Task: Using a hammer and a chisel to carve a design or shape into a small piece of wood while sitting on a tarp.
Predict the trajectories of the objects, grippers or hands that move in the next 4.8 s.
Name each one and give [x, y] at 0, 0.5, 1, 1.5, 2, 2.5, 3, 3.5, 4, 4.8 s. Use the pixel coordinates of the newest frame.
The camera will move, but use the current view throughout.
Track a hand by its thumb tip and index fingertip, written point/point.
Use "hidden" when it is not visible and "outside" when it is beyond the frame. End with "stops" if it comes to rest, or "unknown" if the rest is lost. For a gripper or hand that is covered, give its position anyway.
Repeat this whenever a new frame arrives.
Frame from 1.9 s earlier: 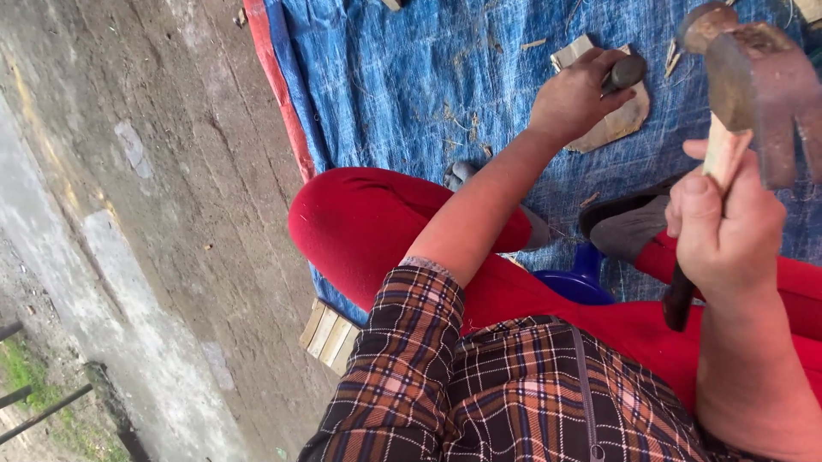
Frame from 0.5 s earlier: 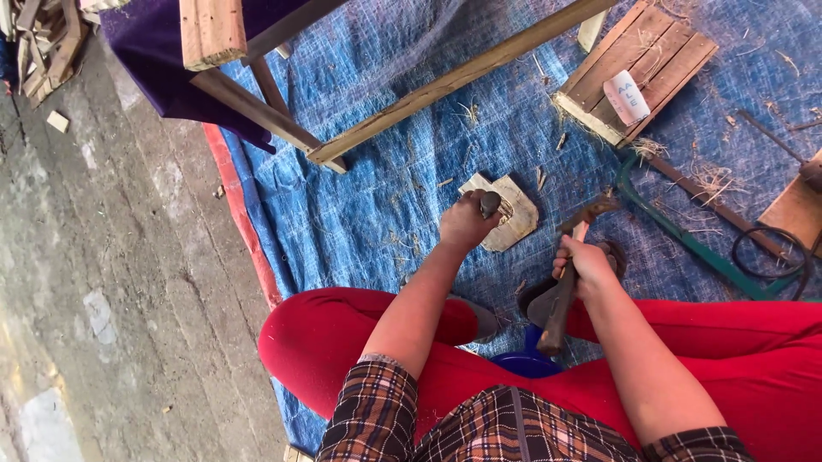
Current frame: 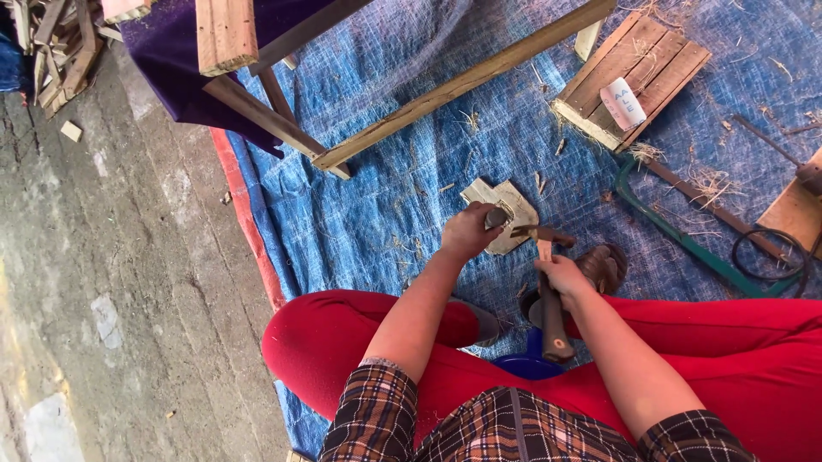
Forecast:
claw hammer with black grip: [548, 285] [539, 295] [536, 295] [536, 293] [543, 286] [544, 288] [578, 272] [664, 341] [665, 338] [667, 331]
chisel with dark handle: [495, 219] [497, 227] [487, 229] [481, 203] [488, 193] [494, 195] [507, 212] [506, 225] [512, 235] [477, 203]
left hand: [499, 231]/[495, 213] [499, 241]/[498, 221] [495, 240]/[491, 222] [496, 210]/[487, 195] [500, 199]/[492, 177] [503, 204]/[496, 180] [514, 220]/[506, 203] [520, 232]/[511, 216] [521, 245]/[516, 221] [501, 208]/[483, 206]
right hand: [533, 261]/[540, 262] [524, 278]/[533, 274] [519, 279]/[548, 260] [527, 275]/[552, 257] [529, 280]/[552, 248] [534, 283]/[550, 248] [564, 249]/[568, 258] [645, 232]/[640, 214] unknown

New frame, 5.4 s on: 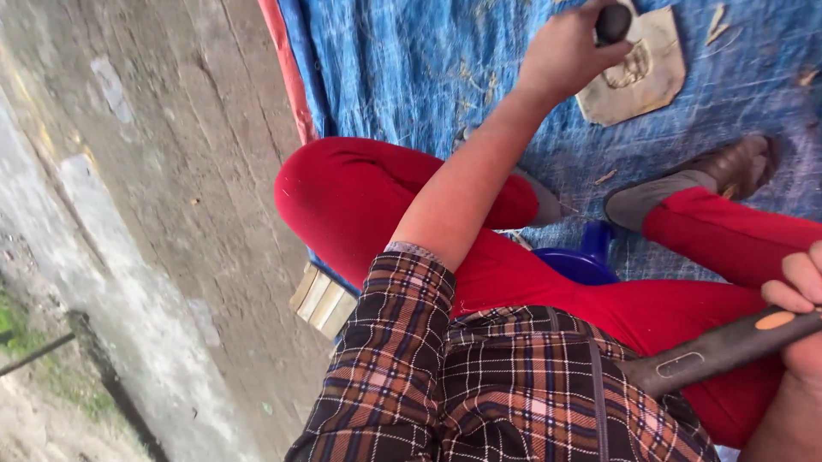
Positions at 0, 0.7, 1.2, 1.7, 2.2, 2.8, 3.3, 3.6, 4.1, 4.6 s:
claw hammer with black grip: hidden hidden [786, 260] [776, 250] [764, 205] [770, 116] [717, 121] [811, 223] [797, 194] [802, 116]
chisel with dark handle: [609, 30] [638, 15] [631, 4] [642, 4] [653, 5] outside [651, 15] [655, 11] [660, 5] [651, 16]
left hand: [624, 49]/[614, 8] [646, 31]/outside [642, 22]/outside [633, 26]/outside [664, 21]/outside [669, 18]/outside [667, 23]/outside [667, 22]/outside [669, 29]/outside [660, 37]/outside

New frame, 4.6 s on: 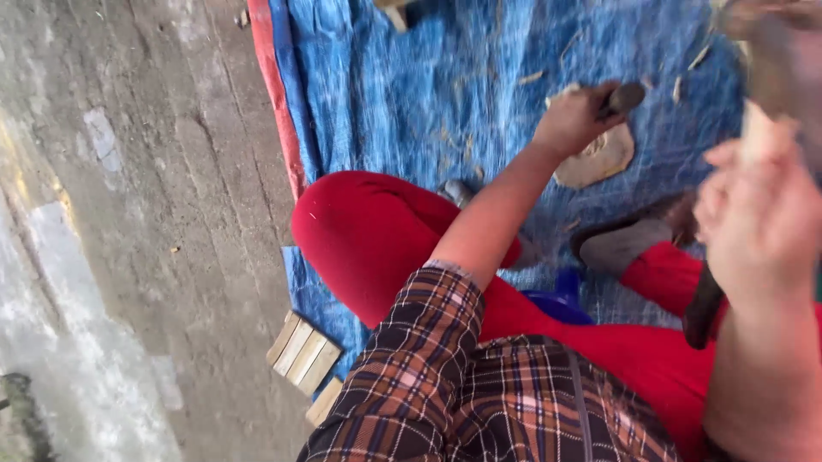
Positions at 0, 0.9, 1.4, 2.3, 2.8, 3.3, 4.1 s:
claw hammer with black grip: [748, 180] [721, 211] [761, 253] [664, 207] outside outside [805, 324]
chisel with dark handle: [613, 104] [621, 102] [620, 99] [620, 109] [627, 120] [635, 133] [635, 133]
left hand: [620, 119]/[624, 87] [626, 116]/[627, 86] [626, 113]/[627, 83] [625, 121]/[622, 101] outside outside outside
right hand: [769, 164]/[728, 145] [740, 206]/[708, 183] [782, 235]/[759, 234] [669, 161]/[645, 178] outside outside/[810, 271] [807, 289]/[793, 281]

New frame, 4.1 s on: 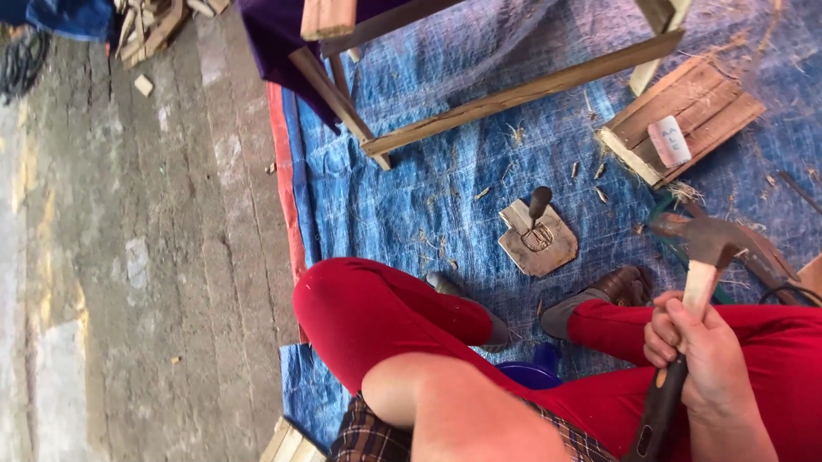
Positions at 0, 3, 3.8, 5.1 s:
claw hammer with black grip: [683, 331] [572, 288] [555, 262] [570, 294]
left hand: [635, 377]/[680, 332] [571, 192]/[565, 195] [542, 221]/[540, 204] [542, 214]/[540, 200]
right hand: [676, 303]/[665, 298] [557, 257]/[558, 268] [548, 250]/[556, 242] [576, 252]/[567, 242]

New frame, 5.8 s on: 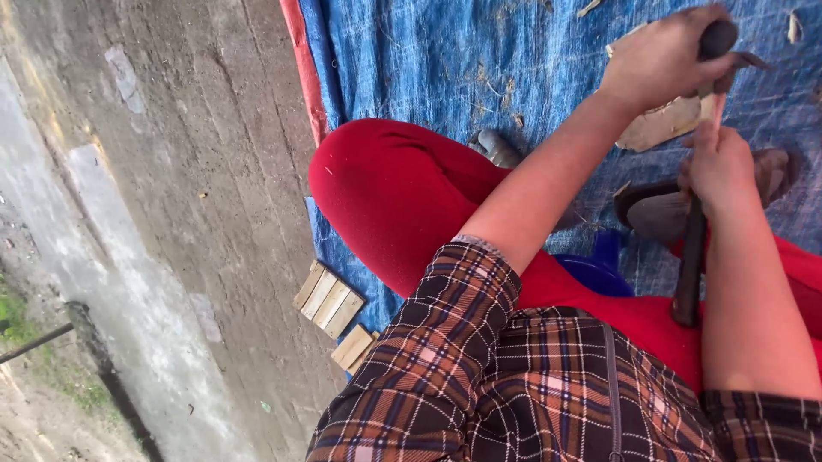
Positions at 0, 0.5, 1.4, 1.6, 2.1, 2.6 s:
claw hammer with black grip: [703, 180] [681, 162] [625, 157] [638, 159] [685, 177] [683, 174]
chisel with dark handle: [706, 49] [703, 57] [651, 100] [638, 89] [658, 48] [669, 50]
left hand: [729, 59]/[721, 34] [702, 65]/[698, 45] [645, 118]/[650, 85] [635, 107]/[644, 71] [657, 52]/[649, 27] [676, 59]/[676, 30]
right hand: [710, 119]/[688, 144] [686, 103]/[675, 128] [651, 92]/[654, 77] [659, 100]/[635, 118] [708, 123]/[687, 137] [708, 121]/[686, 134]

